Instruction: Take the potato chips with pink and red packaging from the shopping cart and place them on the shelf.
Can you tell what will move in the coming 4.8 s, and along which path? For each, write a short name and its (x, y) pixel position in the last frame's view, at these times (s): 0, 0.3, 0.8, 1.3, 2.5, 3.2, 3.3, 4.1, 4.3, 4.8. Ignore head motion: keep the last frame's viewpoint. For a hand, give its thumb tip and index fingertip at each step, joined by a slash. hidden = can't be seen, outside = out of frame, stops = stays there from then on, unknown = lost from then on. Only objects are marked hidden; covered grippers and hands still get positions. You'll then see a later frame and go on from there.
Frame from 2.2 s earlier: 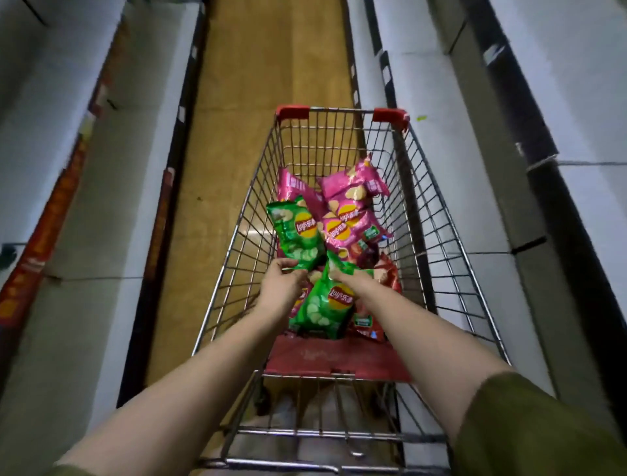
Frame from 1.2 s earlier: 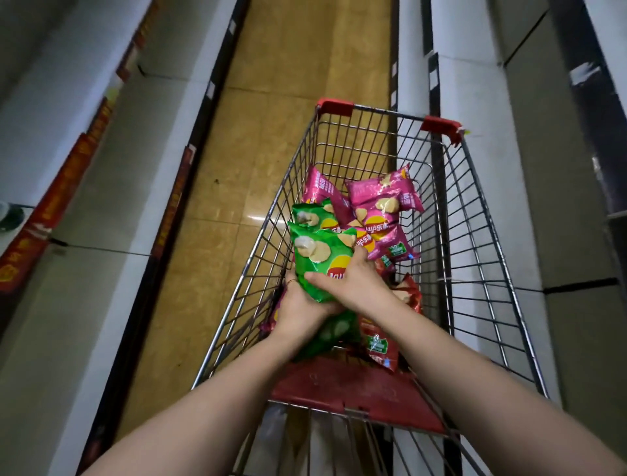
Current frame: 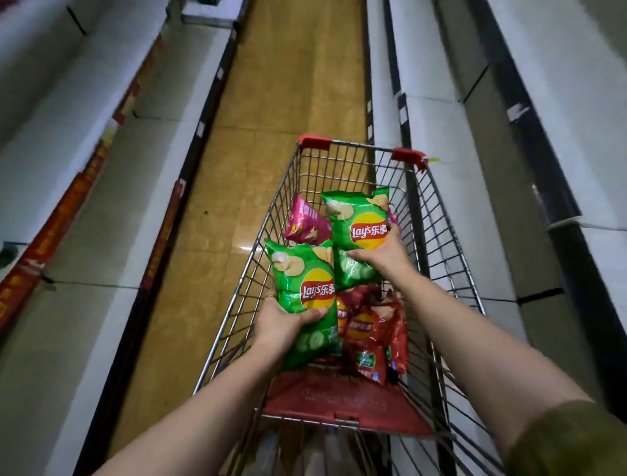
green Lay's chip bag: (307, 302) (320, 284) (470, 232) hidden hidden hidden hidden hidden hidden hidden
green Lay's chip bag: (359, 236) (399, 227) hidden hidden hidden hidden hidden hidden hidden hidden
left hand: (330, 315)/(301, 298) (348, 299)/(314, 266) (603, 311)/(483, 204) unknown
right hand: (346, 254)/(386, 225) (385, 246)/(438, 201) unknown

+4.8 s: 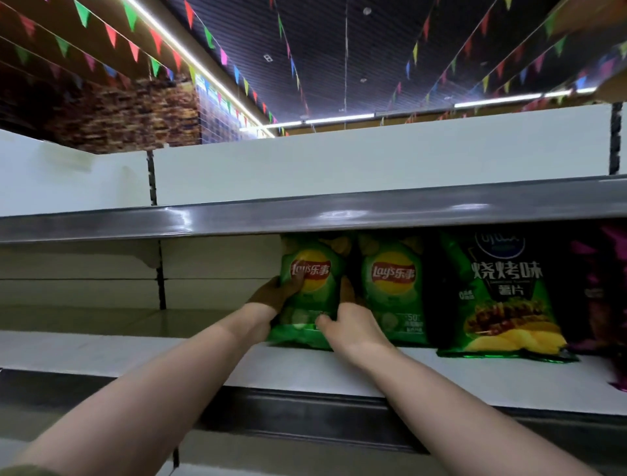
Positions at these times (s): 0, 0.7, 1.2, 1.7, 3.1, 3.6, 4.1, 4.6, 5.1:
left hand: (304, 273)/(307, 281) (305, 279)/(298, 287) (273, 299)/(244, 301) outside unknown
right hand: (319, 307)/(341, 281) (329, 315)/(347, 293) (336, 291)/(338, 298) outside outside outside outside outside outside

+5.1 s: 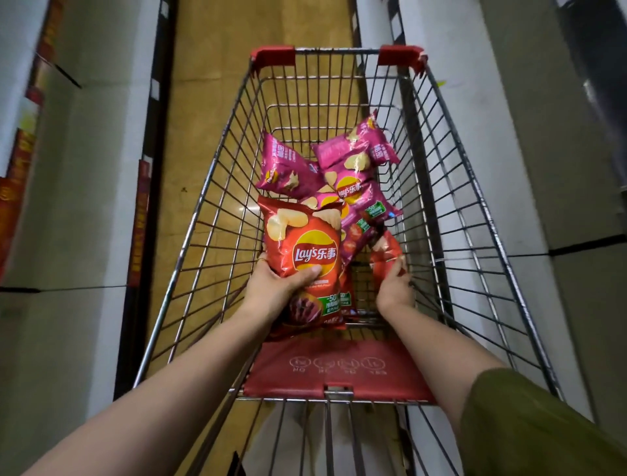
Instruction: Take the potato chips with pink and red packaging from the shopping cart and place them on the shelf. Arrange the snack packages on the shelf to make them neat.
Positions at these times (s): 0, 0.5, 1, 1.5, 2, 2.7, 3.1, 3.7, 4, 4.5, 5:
red Lay's chip bag: (307, 267) (299, 217) outside hidden hidden hidden hidden hidden hidden hidden hidden
red Lay's chip bag: (386, 259) (402, 245) outside hidden hidden hidden hidden hidden hidden hidden hidden
left hand: (322, 271)/(292, 255) (320, 240)/(284, 203) unknown
right hand: (386, 286)/(402, 256) (402, 301)/(441, 231) unknown

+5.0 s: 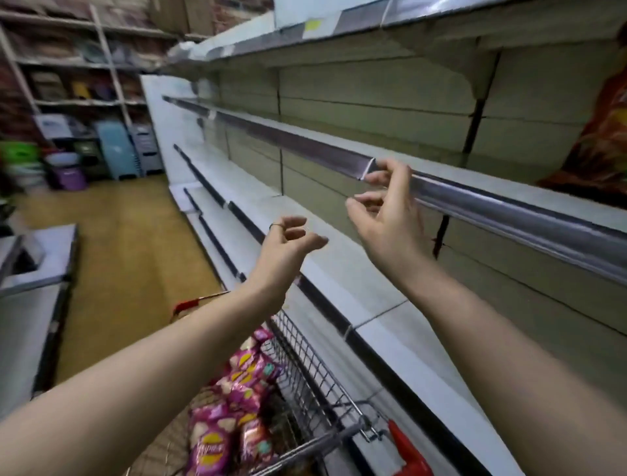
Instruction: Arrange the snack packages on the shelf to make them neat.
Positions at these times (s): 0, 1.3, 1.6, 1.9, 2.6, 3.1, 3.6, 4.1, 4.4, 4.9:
red Lay's chip bag: (255, 440) (247, 444) (250, 460) (253, 456) (227, 334) (282, 225) (472, 157) (600, 140) (611, 139) (616, 118)
pink Lay's chip bag: (211, 447) (208, 428) (208, 443) stops
left hand: (322, 244)/(302, 227) (211, 406)/(207, 402) (213, 420)/(201, 428) (214, 419)/(203, 429) (220, 321)/(223, 332) (272, 213)/(281, 222) (481, 113)/(478, 157) (586, 107)/(570, 125) (606, 107)/(598, 111) (548, 113)/(521, 104)
right hand: (338, 205)/(360, 168) (242, 426)/(259, 419) (232, 457)/(262, 437) (239, 449)/(261, 439) (226, 321)/(239, 313) (290, 204)/(302, 204) (500, 96)/(501, 134) outside outside (622, 84)/outside

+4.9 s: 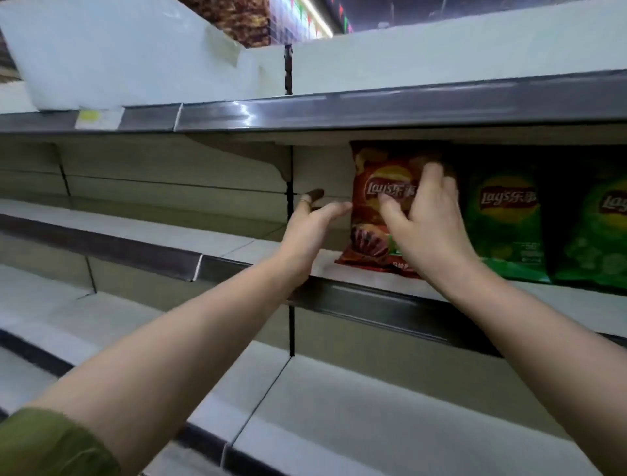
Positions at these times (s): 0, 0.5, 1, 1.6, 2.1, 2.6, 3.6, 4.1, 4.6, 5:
red Lay's chip bag: (387, 211) (363, 210) stops
left hand: (346, 207)/(326, 196) (136, 377)/(102, 354) outside outside outside outside outside outside outside outside
right hand: (384, 193)/(405, 178) (114, 338)/(134, 296) outside outside outside outside outside outside outside outside

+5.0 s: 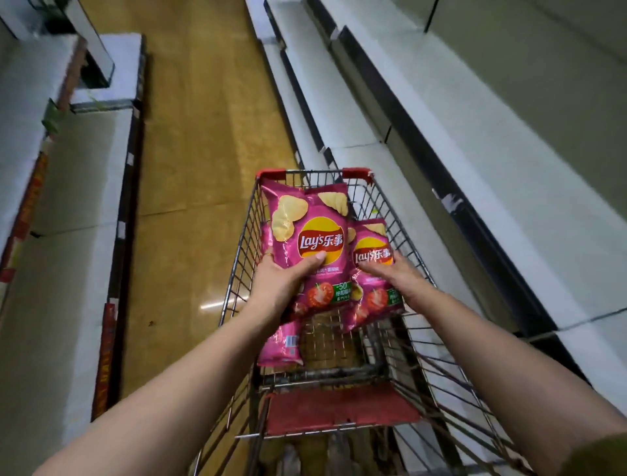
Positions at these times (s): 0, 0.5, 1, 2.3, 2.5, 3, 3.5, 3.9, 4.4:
pink Lay's chip bag: (312, 249) (399, 182) hidden hidden hidden hidden hidden hidden hidden
pink Lay's chip bag: (371, 273) (488, 229) hidden hidden hidden hidden hidden hidden hidden
left hand: (325, 259)/(310, 248) (437, 200)/(398, 166) unknown
right hand: (356, 266)/(366, 257) (464, 213)/(495, 185) unknown

